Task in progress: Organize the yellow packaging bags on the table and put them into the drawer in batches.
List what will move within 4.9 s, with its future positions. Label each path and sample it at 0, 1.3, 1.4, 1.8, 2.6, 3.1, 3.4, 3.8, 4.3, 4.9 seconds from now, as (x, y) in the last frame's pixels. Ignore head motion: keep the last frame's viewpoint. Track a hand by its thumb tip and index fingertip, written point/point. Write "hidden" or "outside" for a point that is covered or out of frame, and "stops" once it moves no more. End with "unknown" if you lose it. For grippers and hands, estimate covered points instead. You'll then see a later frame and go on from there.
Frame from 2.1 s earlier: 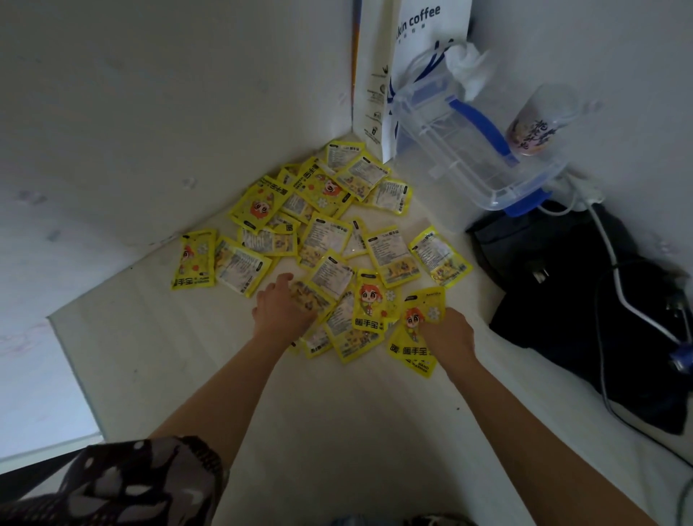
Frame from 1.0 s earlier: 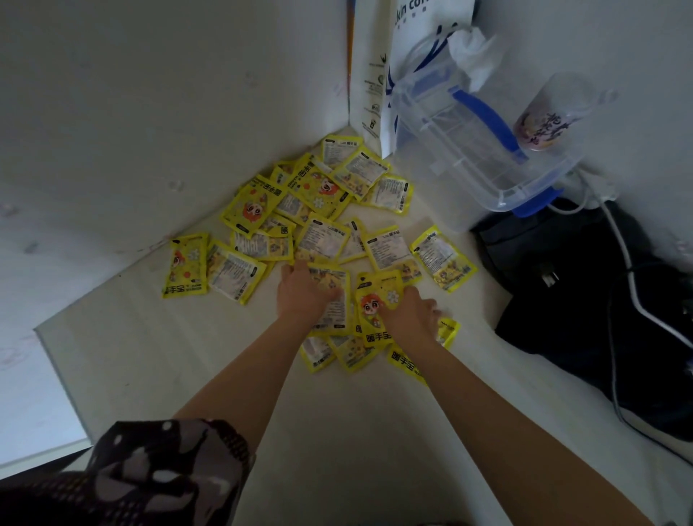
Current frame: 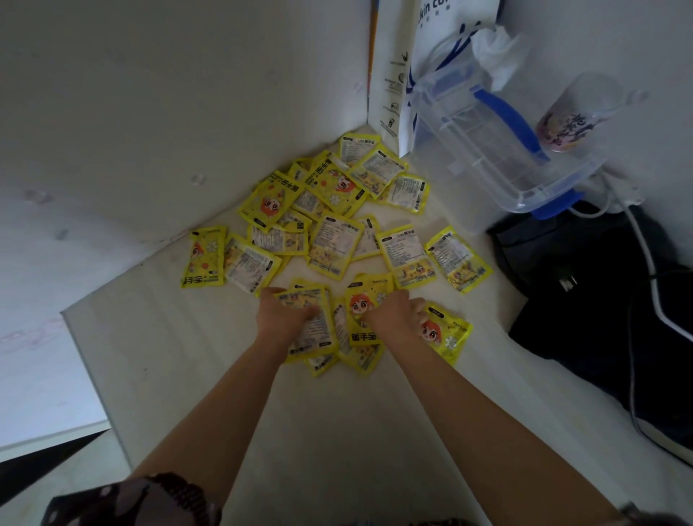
bunch of yellow packets, label side up: (310, 321) (293, 356) (288, 363) (299, 367) (322, 348) (329, 355) (341, 379) (345, 454) outside outside
bunch of yellow packets, cartoon side up: (367, 309) (366, 299) (370, 298) (359, 337) (368, 336) (394, 350) (415, 374) (430, 466) outside outside
left hand: (318, 305)/(285, 290) (299, 342)/(264, 331) (297, 347)/(257, 338) (309, 356)/(296, 358) (328, 334)/(314, 337) (334, 346)/(324, 343) (343, 374)/(337, 365) (345, 451)/(345, 433) outside outside
right hand: (368, 316)/(399, 302) (367, 310)/(397, 285) (360, 307)/(378, 285) (349, 343)/(361, 337) (369, 345)/(384, 336) (390, 355)/(405, 338) (416, 380)/(427, 350) (428, 479)/(451, 455) outside outside

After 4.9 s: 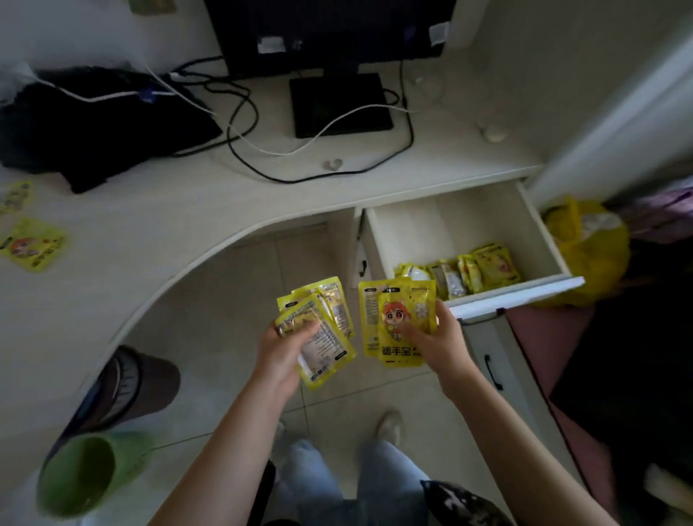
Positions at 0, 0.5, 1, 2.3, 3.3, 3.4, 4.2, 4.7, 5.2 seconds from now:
bunch of yellow packets, label side up: (317, 332) (419, 303) (420, 255) (413, 246) (405, 259) (405, 259) hidden hidden hidden
bunch of yellow packets, cartoon side up: (398, 320) (496, 295) (468, 250) (431, 246) (431, 246) (431, 246) hidden hidden hidden
left hand: (322, 327)/(312, 317) (425, 298)/(413, 290) (427, 248)/(414, 244) (413, 250)/(400, 241) (314, 375)/(303, 366) (285, 394)/(274, 384) (63, 434)/(63, 429) outside outside
right hand: (398, 322)/(407, 303) (497, 294)/(505, 281) (472, 242)/(485, 231) (468, 232)/(462, 226) (362, 313)/(348, 304) (334, 324)/(321, 314) (124, 338)/(117, 329) (26, 267)/(24, 262) (14, 248)/(30, 221)

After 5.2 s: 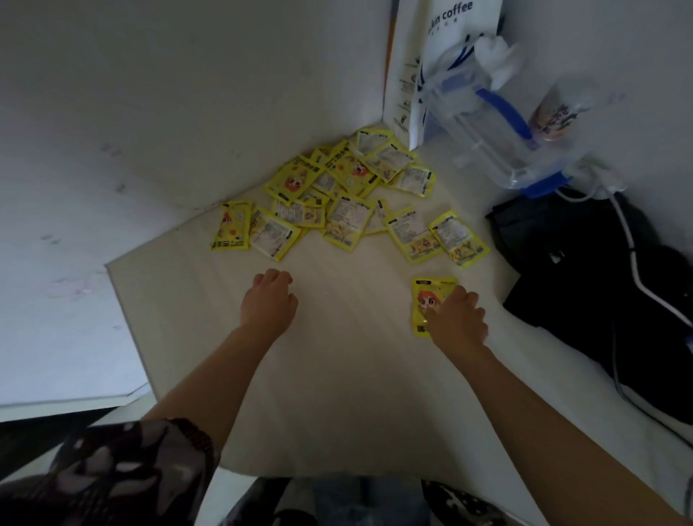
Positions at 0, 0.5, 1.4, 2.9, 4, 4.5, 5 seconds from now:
bunch of yellow packets, label side up: (273, 235) (275, 230) (292, 269) (236, 240) (302, 217) (351, 219) (357, 224)
bunch of yellow packets, cartoon side up: (433, 307) (427, 294) (419, 285) (451, 243) (440, 233) (417, 231) (410, 237)
left hand: (288, 294)/(287, 280) (273, 268)/(282, 239) (302, 281)/(291, 242) (242, 234)/(226, 236) (306, 208)/(301, 199) (355, 208)/(350, 207) (357, 222)/(341, 209)
right hand: (428, 306)/(457, 296) (417, 291)/(447, 273) (412, 287)/(429, 265) (442, 248)/(467, 237) (427, 229)/(438, 232) (406, 230)/(412, 226) (406, 234)/(424, 231)

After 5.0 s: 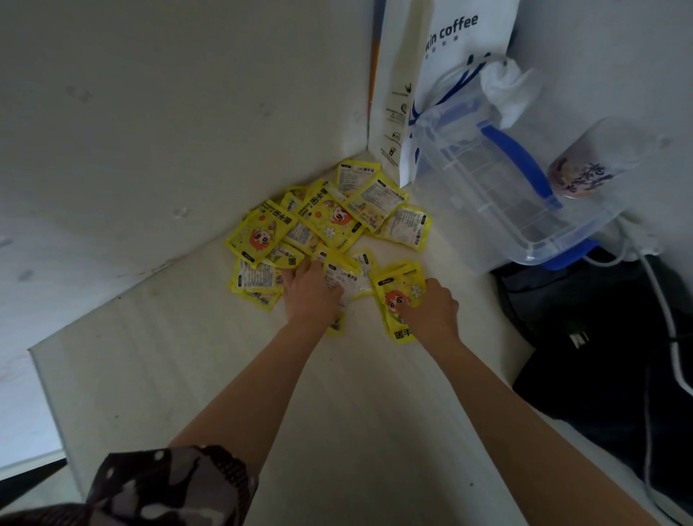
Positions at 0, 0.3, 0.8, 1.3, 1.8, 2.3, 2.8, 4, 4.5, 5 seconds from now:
bunch of yellow packets, label side up: (338, 283) (344, 297) (331, 351) (336, 459) outside outside outside outside outside outside
bunch of yellow packets, cartoon side up: (402, 302) (401, 305) (434, 359) outside outside outside hidden outside outside outside
left hand: (337, 286)/(318, 267) (344, 297)/(327, 281) (337, 347)/(327, 342) (336, 468)/(323, 446) outside outside outside outside outside outside
right hand: (396, 301)/(418, 294) (396, 306)/(418, 294) (415, 340)/(435, 335) (447, 482)/(467, 456) outside outside outside outside outside outside

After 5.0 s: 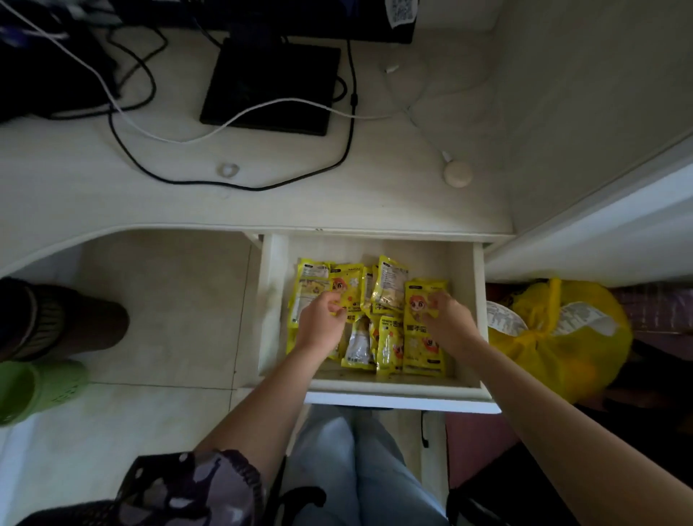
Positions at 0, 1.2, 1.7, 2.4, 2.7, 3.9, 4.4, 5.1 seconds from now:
bunch of yellow packets, cartoon side up: (424, 307) (283, 388) hidden hidden hidden hidden hidden hidden
left hand: (342, 309)/(339, 294) outside/(3, 462) outside outside outside outside outside outside
right hand: (424, 312)/(427, 299) (82, 406)/(88, 386) outside outside outside outside outside outside

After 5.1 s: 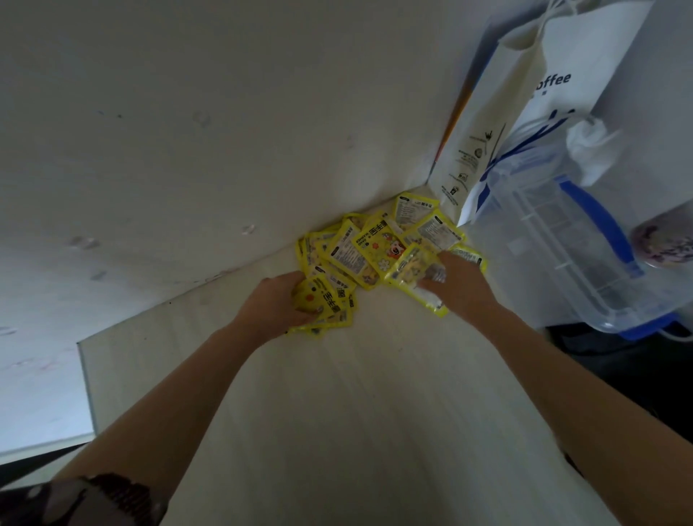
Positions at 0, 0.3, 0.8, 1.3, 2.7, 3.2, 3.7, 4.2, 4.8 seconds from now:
bunch of yellow packets, cartoon side up: (316, 298) (327, 308) (330, 307) (326, 312) (363, 257) (359, 257) (344, 264) (343, 427) outside
bunch of yellow packets, label side up: (419, 278) (424, 251) (416, 258) (421, 265) (405, 248) (416, 256) (446, 290) (463, 433) outside
left hand: (320, 316)/(305, 294) (327, 322)/(321, 290) (328, 318)/(322, 287) (319, 326)/(316, 296) (360, 266)/(361, 229) (358, 268)/(352, 240) (358, 285)/(342, 256) (361, 440)/(348, 415) outside
right hand: (417, 281)/(429, 268) (428, 253)/(432, 233) (427, 255)/(413, 233) (429, 263)/(427, 243) (398, 248)/(405, 238) (413, 258)/(416, 248) (444, 286)/(446, 275) (466, 430)/(470, 414) outside

